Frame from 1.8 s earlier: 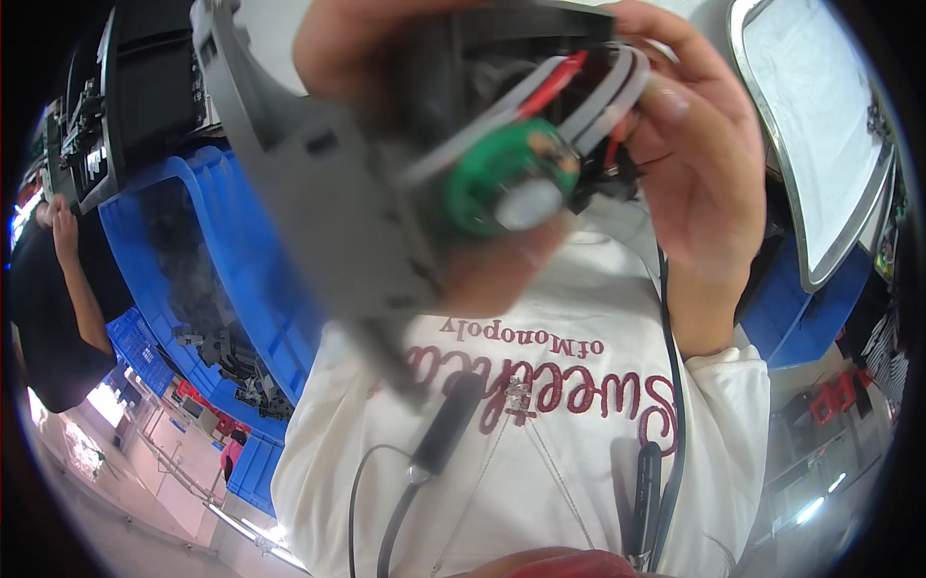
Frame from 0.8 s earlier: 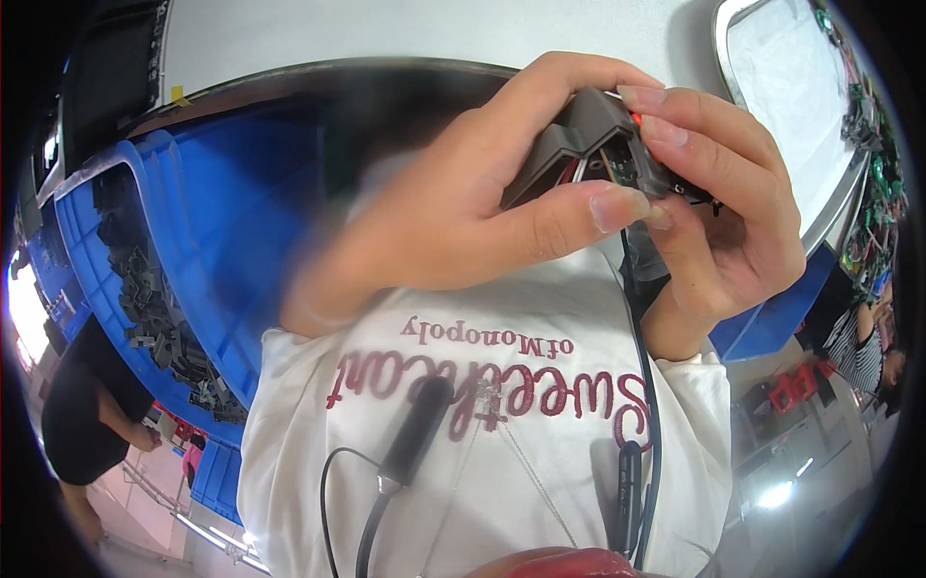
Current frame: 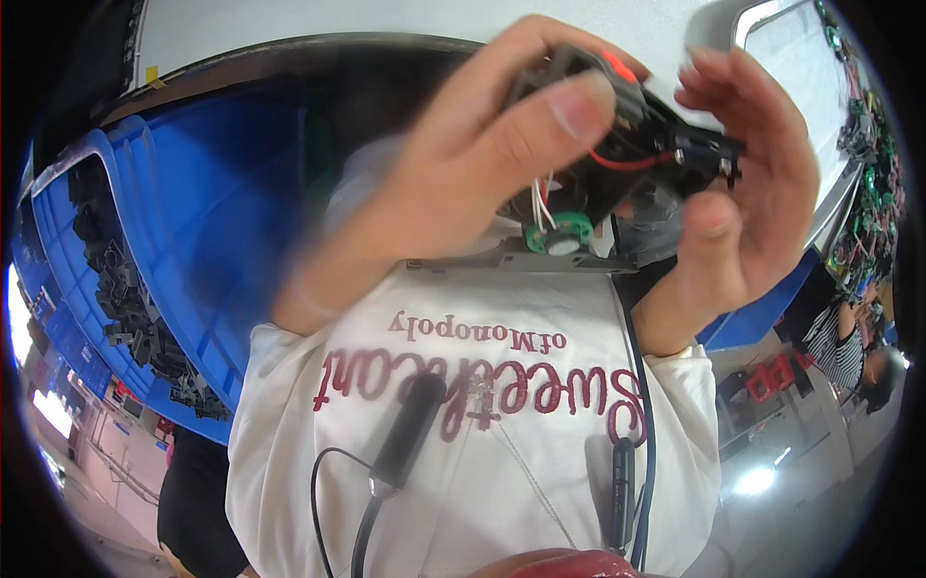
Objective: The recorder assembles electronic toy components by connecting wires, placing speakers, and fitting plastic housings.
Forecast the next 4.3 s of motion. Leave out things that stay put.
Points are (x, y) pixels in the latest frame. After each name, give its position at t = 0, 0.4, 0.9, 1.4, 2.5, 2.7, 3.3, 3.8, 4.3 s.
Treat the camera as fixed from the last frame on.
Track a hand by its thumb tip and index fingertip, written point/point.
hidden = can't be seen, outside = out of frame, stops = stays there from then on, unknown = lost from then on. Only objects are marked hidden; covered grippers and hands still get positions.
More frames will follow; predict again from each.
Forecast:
gray toy housing with wiring: (615, 142) (608, 130) (600, 124) (589, 96) outside outside (586, 11) stops
small round green speaker: (558, 236) (562, 213) (566, 222) (567, 193) (695, 51) (741, 34) (662, 59) stops
long gray plastic bracket: (524, 263) (528, 258) (531, 256) (529, 231) (554, 111) (541, 108) (565, 125) (640, 141) (672, 160)
left hand: (601, 78)/(621, 72) (521, 21)/(601, 52) (565, 46)/(604, 53) (559, 9)/(608, 26) outside outside outside outside outside
right hand: (664, 192)/(717, 64) (693, 145)/(737, 96) (655, 127)/(677, 93) (649, 70)/(644, 24) (624, 24)/(649, 8) outside (719, 74)/(755, 40) (618, 145)/(624, 111) (604, 125)/(625, 117)

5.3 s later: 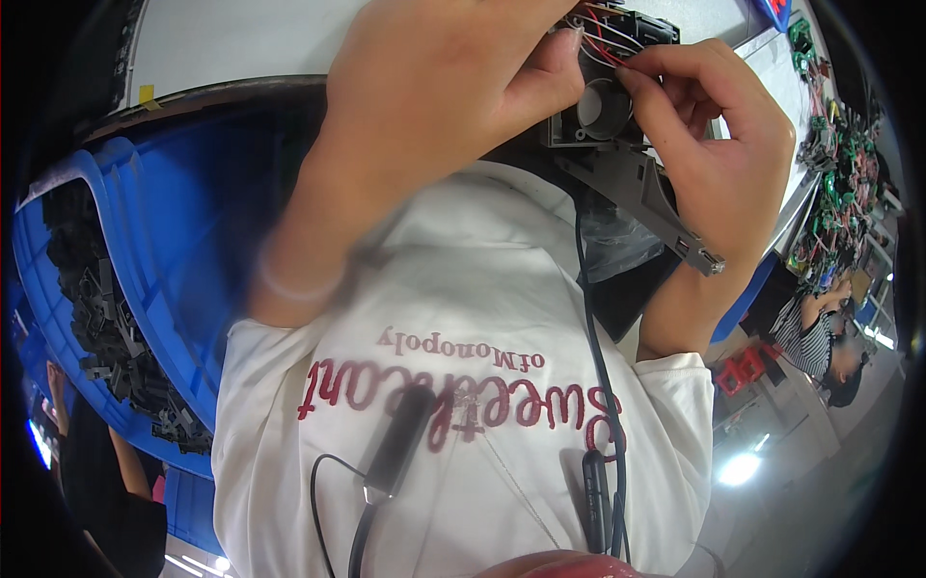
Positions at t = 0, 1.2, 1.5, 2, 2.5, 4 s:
gray toy housing with wiring: (600, 75) (622, 78) (617, 83) (628, 97) (632, 91) (606, 72)
small round green speaker: hidden (740, 73) (738, 90) (667, 183) (648, 179) (605, 108)
long gray plastic bracket: (637, 195) (652, 211) (641, 210) (621, 232) (618, 230) (622, 216)
left hand: (591, 30)/outside (624, 114)/(657, 33) (605, 86)/(635, 11) (608, 79)/(659, 33) (610, 74)/(661, 29) (581, 48)/outside
right hand: (644, 86)/(646, 71) (748, 73)/(742, 19) (738, 90)/(739, 53) (685, 185)/(665, 151) (671, 207)/(636, 151) (613, 141)/(617, 101)

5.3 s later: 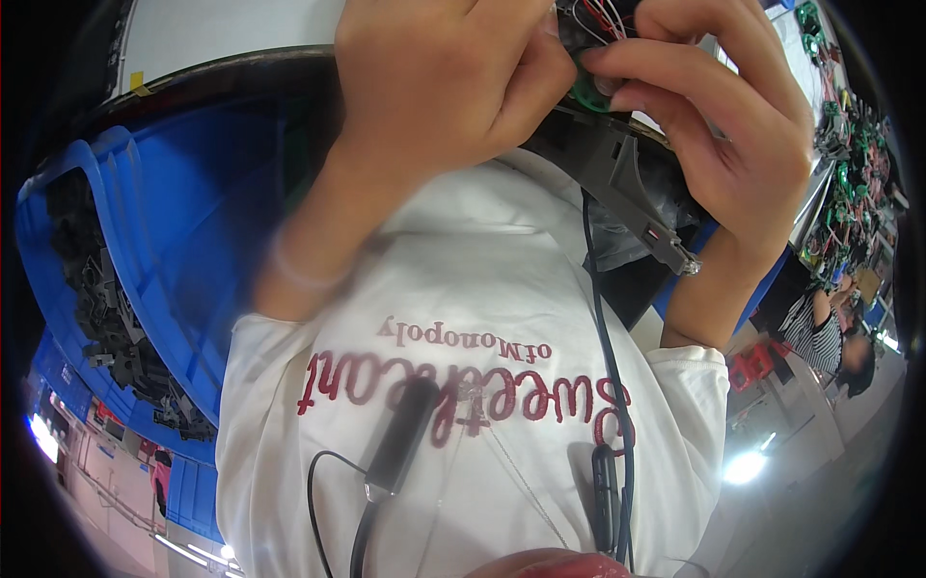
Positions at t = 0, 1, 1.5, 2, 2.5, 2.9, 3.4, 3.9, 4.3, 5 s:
gray toy housing with wiring: (596, 32) (609, 27) (589, 27) (603, 16) (610, 27) (608, 23) (609, 23) (615, 22) (611, 20) (602, 22)
small round green speaker: (593, 87) (595, 71) (588, 50) (585, 44) (585, 67) (583, 62) (586, 65) (590, 62) (585, 61) (580, 59)
long gray plastic bracket: (615, 176) (624, 184) (628, 183) (626, 185) (623, 193) (622, 192) (629, 187) (636, 185) (633, 183) (626, 179)
left hand: outside (581, 106)/(607, 61) (557, 106)/(584, 68) (579, 102)/(611, 74) (571, 105)/(603, 73) (568, 102)/(603, 71) (567, 103)/(606, 69) (563, 101)/(599, 66) (563, 95)/(600, 67) (557, 97)/(601, 60)
right hand: (611, 109)/(612, 71) (635, 66)/(655, 48) (636, 32)/(651, 19) (658, 61)/(643, 34) (687, 109)/(649, 55) (673, 105)/(635, 36) (674, 101)/(631, 34) (683, 98)/(643, 36) (676, 93)/(631, 39) (658, 114)/(631, 49)

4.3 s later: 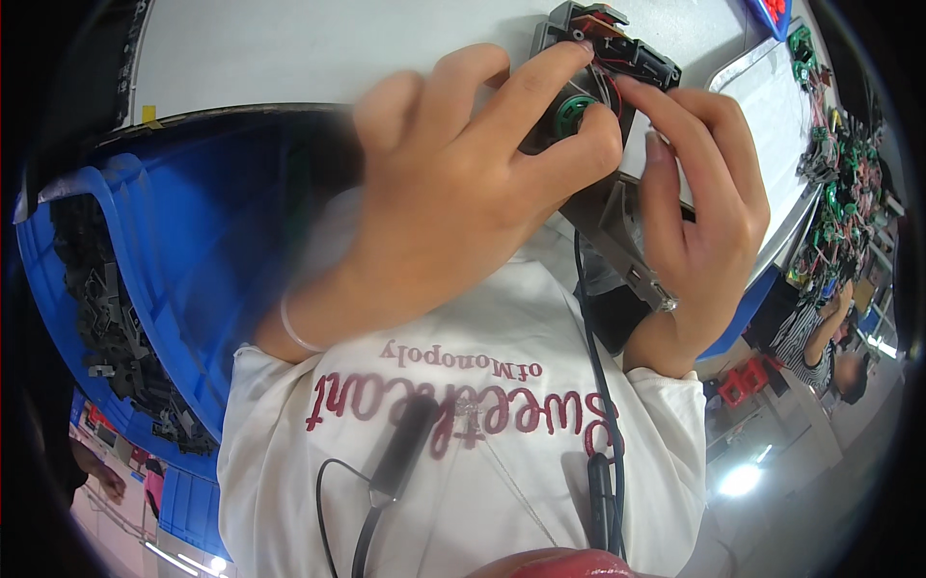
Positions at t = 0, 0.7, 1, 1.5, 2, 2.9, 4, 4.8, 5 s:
gray toy housing with wiring: (600, 75) (592, 77) (603, 66) (563, 26) outside outside (559, 52) (581, 52) (564, 49)
small round green speaker: (574, 116) (570, 114) (577, 112) hidden hidden hidden (545, 107) (579, 100) hidden
long gray plastic bracket: (615, 231) (609, 227) (586, 214) (473, 127) (432, 96) (446, 81) (583, 198) (610, 216) (618, 224)
gray plastic housing cover: hidden hidden hidden hidden hidden (584, 248) outside (648, 47) (605, 75)
left hand: (554, 148)/(588, 123) (548, 149)/(589, 117) (536, 138)/(583, 113) (502, 74)/(522, 39) (471, 48)/(474, 3) (465, 44)/(474, 17) (541, 148)/(555, 99) (552, 129)/(572, 115) (558, 143)/(553, 138)
right hand: (659, 144)/(618, 96) (641, 163)/(618, 105) (643, 336)/(627, 324) (525, 288)/(525, 284) (562, 192)/(577, 180) (577, 245)/(581, 242) outside (667, 137)/outside (624, 173)/outside

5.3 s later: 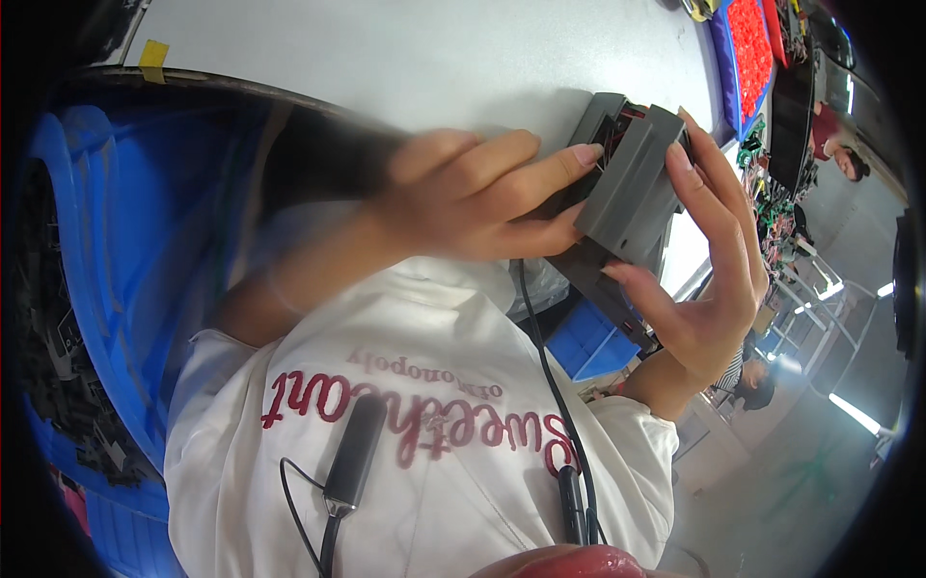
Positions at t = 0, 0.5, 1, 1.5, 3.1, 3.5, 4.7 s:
gray toy housing with wiring: (600, 133) (603, 139) (597, 143) (595, 146) (598, 129) (596, 133) (584, 271)
long gray plastic bracket: (600, 286) (599, 298) (597, 300) (596, 302) (603, 285) (604, 286) (516, 386)
gray plastic housing cover: (637, 188) (631, 197) (629, 194) (626, 196) (639, 162) (645, 172) (594, 315)
left hand: (567, 202)/(567, 197) (582, 225)/(578, 196) (585, 231)/(589, 194) (588, 230)/(592, 192) (582, 219)/(592, 213) (576, 217)/(589, 209) (484, 377)/(565, 225)
right hand: (601, 267)/(670, 151) (593, 276)/(658, 162) (597, 273)/(651, 163) (606, 270)/(645, 162) (617, 276)/(636, 169) unknown

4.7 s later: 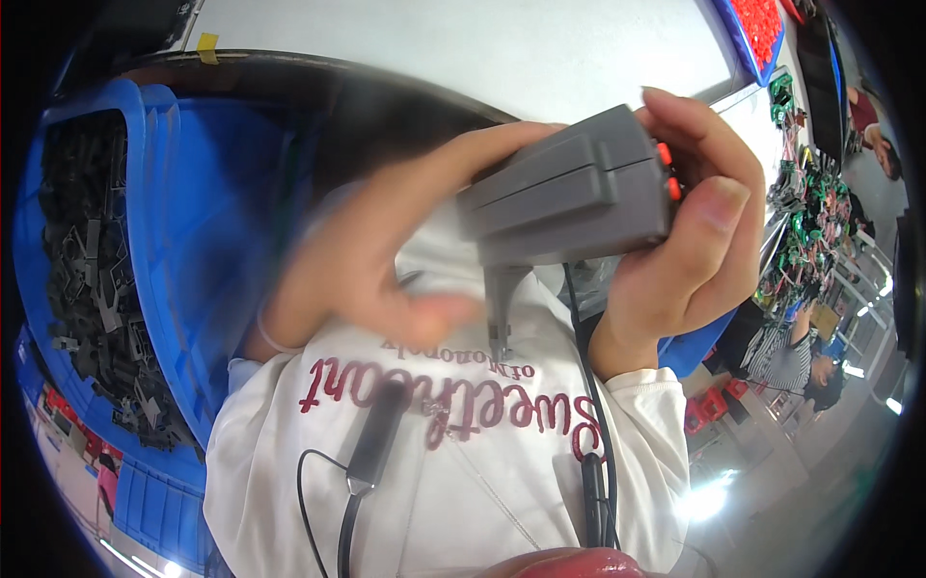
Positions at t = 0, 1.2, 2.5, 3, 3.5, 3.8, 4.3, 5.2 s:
gray toy housing with wiring: (557, 166) (549, 222) (527, 192) (528, 191) (731, 138) outside hidden hidden
long gray plastic bracket: (501, 296) (500, 343) (495, 302) (492, 310) (727, 205) hidden hidden hidden
gray plastic housing cover: (579, 214) (593, 251) (575, 200) (575, 198) (752, 135) hidden hidden hidden
left hand: (480, 302)/(544, 139) (540, 303)/(550, 184) (558, 241)/(538, 150) (553, 255)/(530, 153) (643, 158)/(824, 142) unknown
right hand: (735, 187)/(651, 96) (568, 286)/(631, 221) (585, 214)/(626, 157) (589, 214)/(614, 142) (703, 59)/outside (732, 47)/outside outside unknown

